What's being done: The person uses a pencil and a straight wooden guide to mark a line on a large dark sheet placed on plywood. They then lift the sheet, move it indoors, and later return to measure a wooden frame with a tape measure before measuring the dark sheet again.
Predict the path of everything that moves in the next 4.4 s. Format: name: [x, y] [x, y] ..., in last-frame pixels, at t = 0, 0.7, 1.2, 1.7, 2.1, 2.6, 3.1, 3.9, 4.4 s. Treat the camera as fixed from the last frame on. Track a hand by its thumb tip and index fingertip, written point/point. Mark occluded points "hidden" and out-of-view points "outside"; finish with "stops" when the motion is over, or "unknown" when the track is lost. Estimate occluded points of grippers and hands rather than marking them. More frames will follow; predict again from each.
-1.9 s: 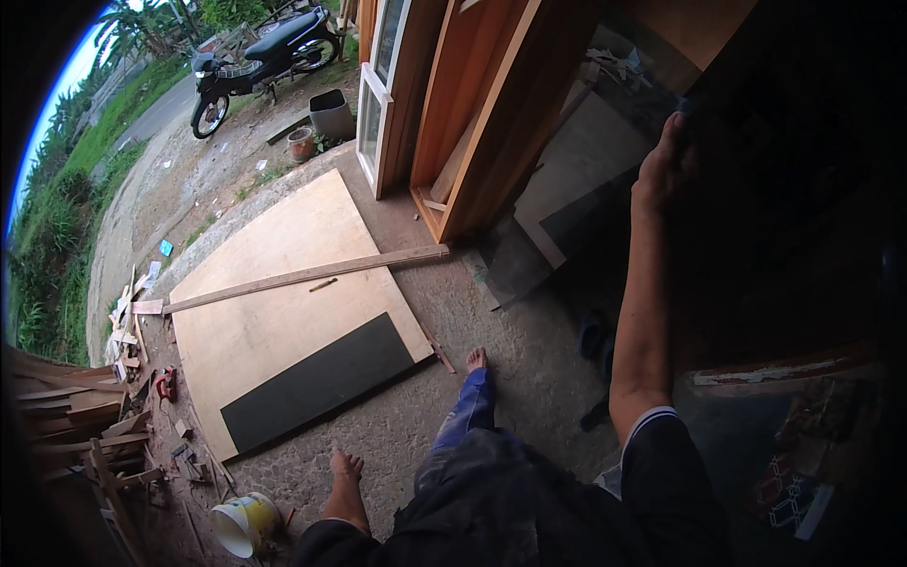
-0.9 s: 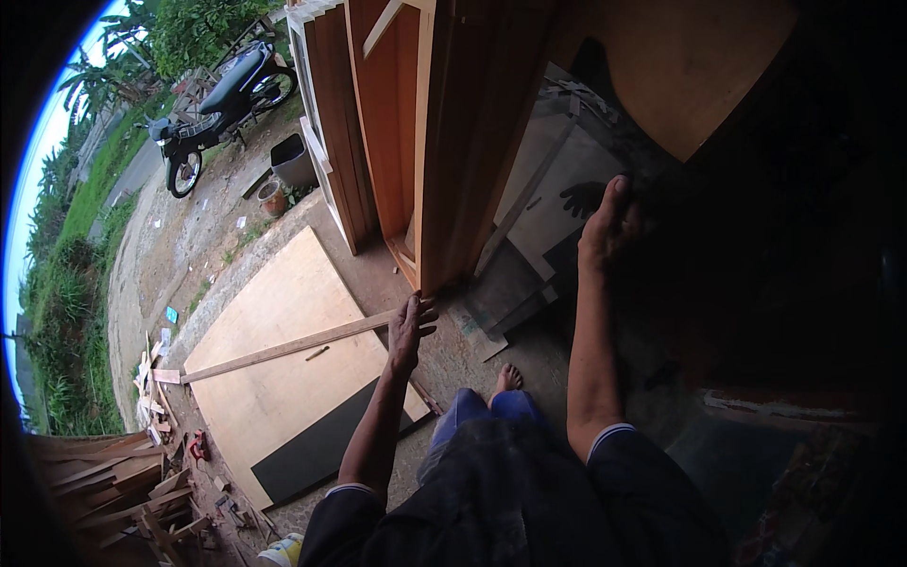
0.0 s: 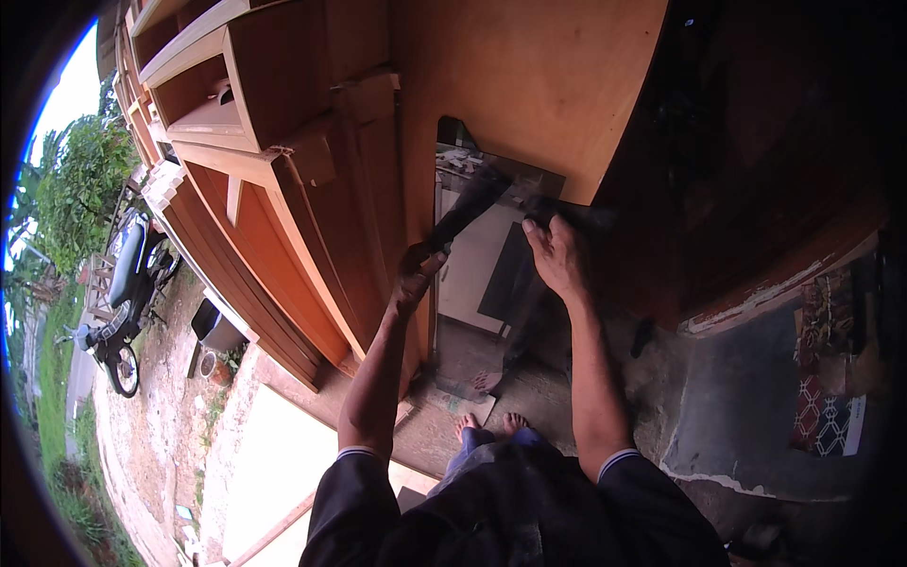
stack of dark tinted glass sheets: [492, 262] [490, 267] [477, 266] [465, 279] [467, 276] [560, 225] [709, 224] [736, 155] [663, 85]
left hand: [445, 257]/[438, 244] [439, 251]/[439, 243] [446, 264]/[441, 255] [436, 288]/[430, 276] [449, 298]/[440, 284] [596, 268]/[582, 260] [734, 221]/[726, 218] [724, 110]/[718, 111] [664, 37]/[657, 41]
right hand: [526, 222]/[547, 240] [567, 260]/[578, 256] [521, 291]/[553, 285] [516, 315]/[551, 300] [539, 318]/[579, 300] [677, 290]/[696, 274] [776, 261]/[789, 254] [763, 139]/[771, 142] [699, 52]/[707, 56]

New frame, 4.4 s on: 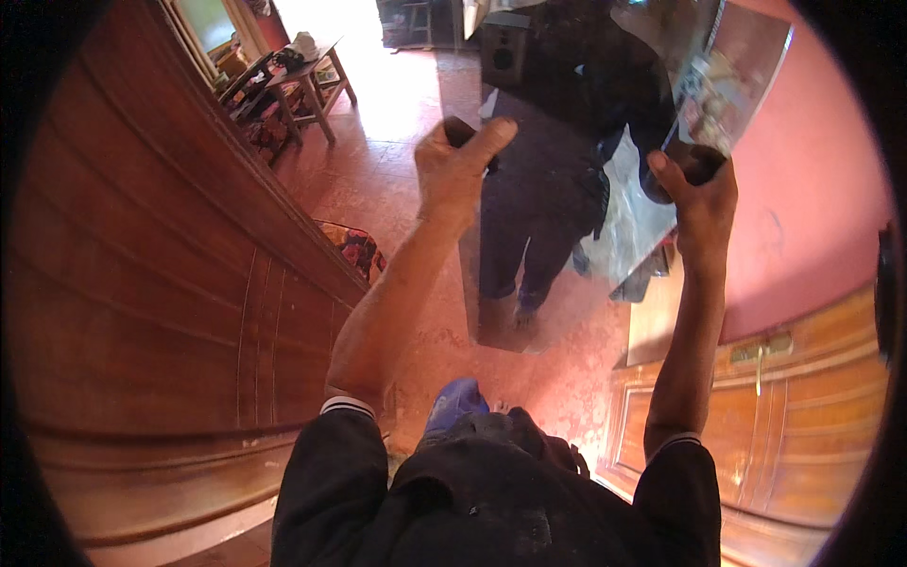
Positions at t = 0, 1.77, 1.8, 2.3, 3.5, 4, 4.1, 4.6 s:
stack of dark tinted glass sheets: [574, 163] outside outside outside outside outside outside outside
left hand: [506, 124]/[486, 144] outside outside outside outside outside outside outside
right hand: [653, 155]/[683, 149] outside outside outside outside outside outside outside

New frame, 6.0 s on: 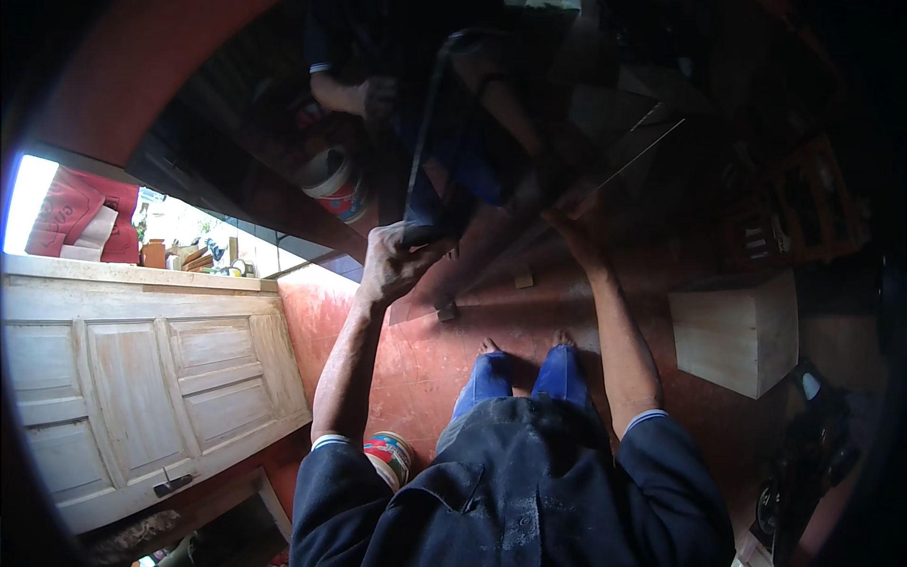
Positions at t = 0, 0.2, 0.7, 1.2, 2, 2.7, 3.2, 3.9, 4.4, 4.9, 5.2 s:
stack of dark tinted glass sheets: [503, 191] [536, 203] [608, 224] [629, 231] [633, 239] [627, 250] [627, 252] [613, 250] stops
left hand: [447, 245]/[446, 234] [502, 239]/[500, 235] [611, 229]/[604, 225] [654, 228]/[644, 224] [656, 232]/[648, 229] [651, 242]/[645, 239] [645, 245]/[639, 242] [648, 244]/[638, 238] [648, 245]/[637, 236] [651, 243]/[640, 237] [647, 237]/[642, 230]
right hand: [540, 213]/[574, 174] [581, 217]/[607, 186] [637, 233]/[652, 213] [654, 238]/[660, 224] [645, 246]/[644, 239] [638, 252]/[634, 249] [643, 250]/[637, 246] [607, 254]/[594, 260] [613, 254]/[600, 261] stops

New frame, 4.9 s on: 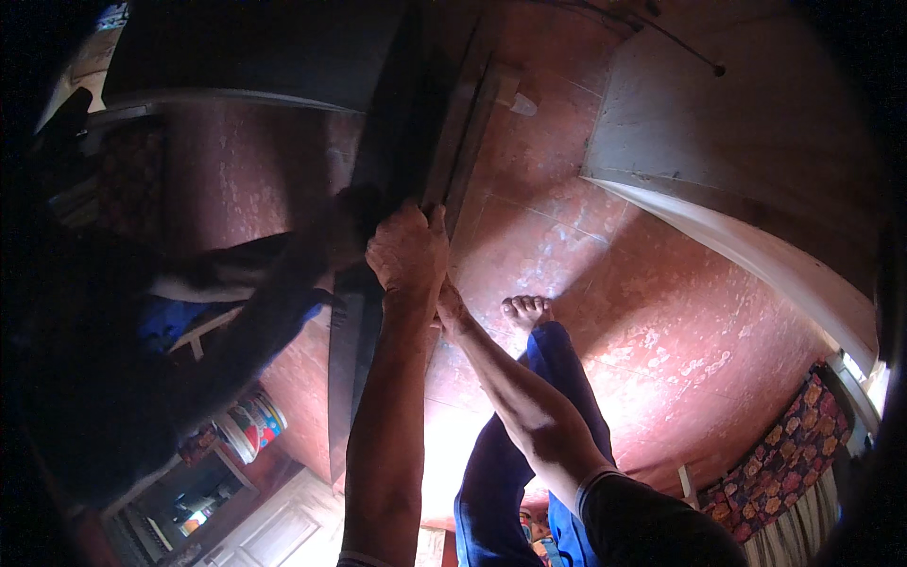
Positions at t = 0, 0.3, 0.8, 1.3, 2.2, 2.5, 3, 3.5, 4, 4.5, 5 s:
stack of dark tinted glass sheets: [431, 241] [417, 264] [404, 293] [398, 288] [382, 364] [379, 362] [381, 357] [389, 299] [390, 291] [390, 291] hidden
left hand: [444, 208]/[416, 220] [414, 235]/[396, 224] [417, 274]/[386, 241] [422, 270]/[383, 240] [397, 420]/[406, 408] [389, 423]/[390, 402] [384, 423]/[379, 394] [392, 434]/[390, 413] [462, 466]/[441, 446] [475, 411]/[468, 403] [765, 383]/[755, 370]
right hand: [434, 263]/[437, 262] [432, 260]/[434, 256] [432, 259]/[402, 257] [424, 253]/[407, 250] [429, 241]/[436, 219] [430, 246]/[438, 224] [428, 235]/[431, 223] [433, 255]/[435, 235] [448, 243]/[454, 230] [474, 329]/[483, 316] [732, 444]/[726, 431]

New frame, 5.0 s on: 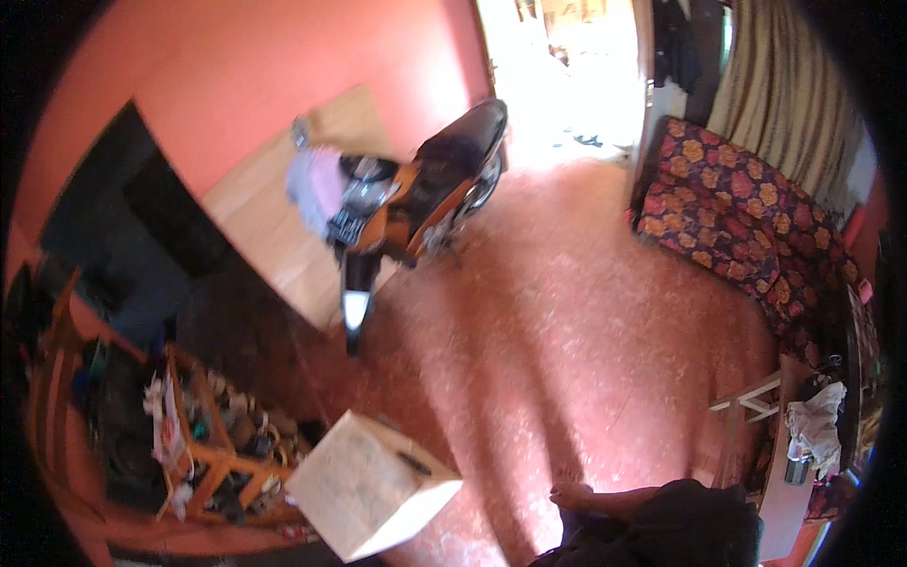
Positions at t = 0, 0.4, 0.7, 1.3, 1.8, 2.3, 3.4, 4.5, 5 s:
left hand: [479, 504]/[477, 506] [493, 396]/[493, 400] [499, 343]/[499, 349] [523, 215]/[521, 222] [522, 173]/[523, 179] [535, 126]/[536, 131] [574, 96]/[572, 100] [574, 80]/[574, 83] [583, 85]/[584, 87]
right hand: [548, 501]/[550, 497] [603, 372]/[604, 373] [627, 371]/[631, 376] [626, 237]/[626, 245] [606, 157]/[607, 165] [614, 138]/[616, 144] [625, 116]/[626, 121] [622, 98]/[622, 101] [630, 88]/[630, 91]

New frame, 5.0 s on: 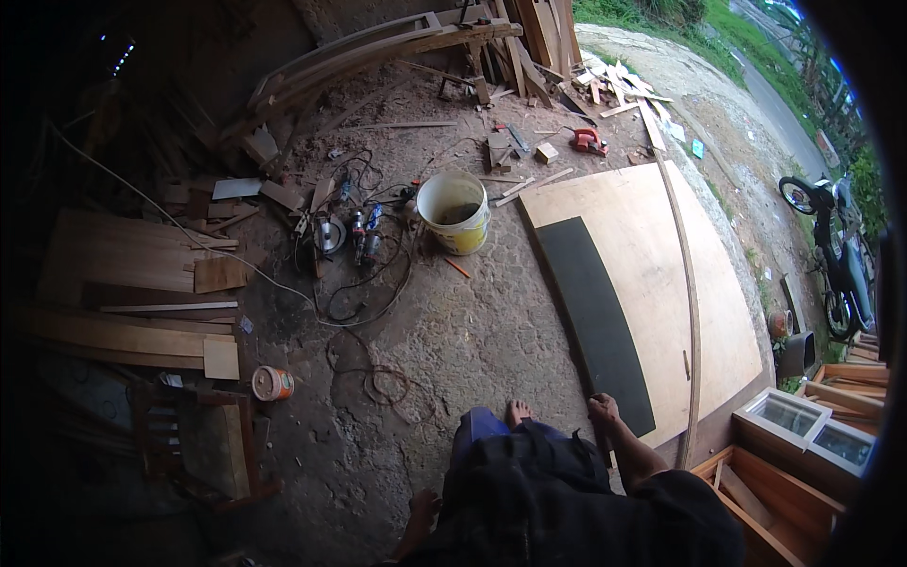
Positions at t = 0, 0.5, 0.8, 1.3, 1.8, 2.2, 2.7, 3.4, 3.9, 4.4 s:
blue and orange tape measure: hidden [487, 21] [487, 21] [487, 21] [487, 21] [487, 21] [495, 28] [435, 12] [395, 27] [420, 1]
left hand: [427, 483]/[430, 482] [402, 345]/[406, 347] [399, 256]/[398, 262] [432, 232]/[433, 238] [422, 187]/[423, 194] [387, 126]/[391, 131] [395, 58]/[397, 61] [430, 13]/[437, 14] [387, 31]/[389, 35] [293, 71]/[295, 72]
right hand: [589, 401]/[588, 399] [567, 323]/[568, 326] [571, 321]/[573, 327] [578, 178]/[579, 187] [522, 106]/[526, 114] [491, 46]/[495, 48] [491, 32]/[495, 28] [432, 14]/[433, 12] [399, 30]/[393, 28] [459, 20]/[454, 23]

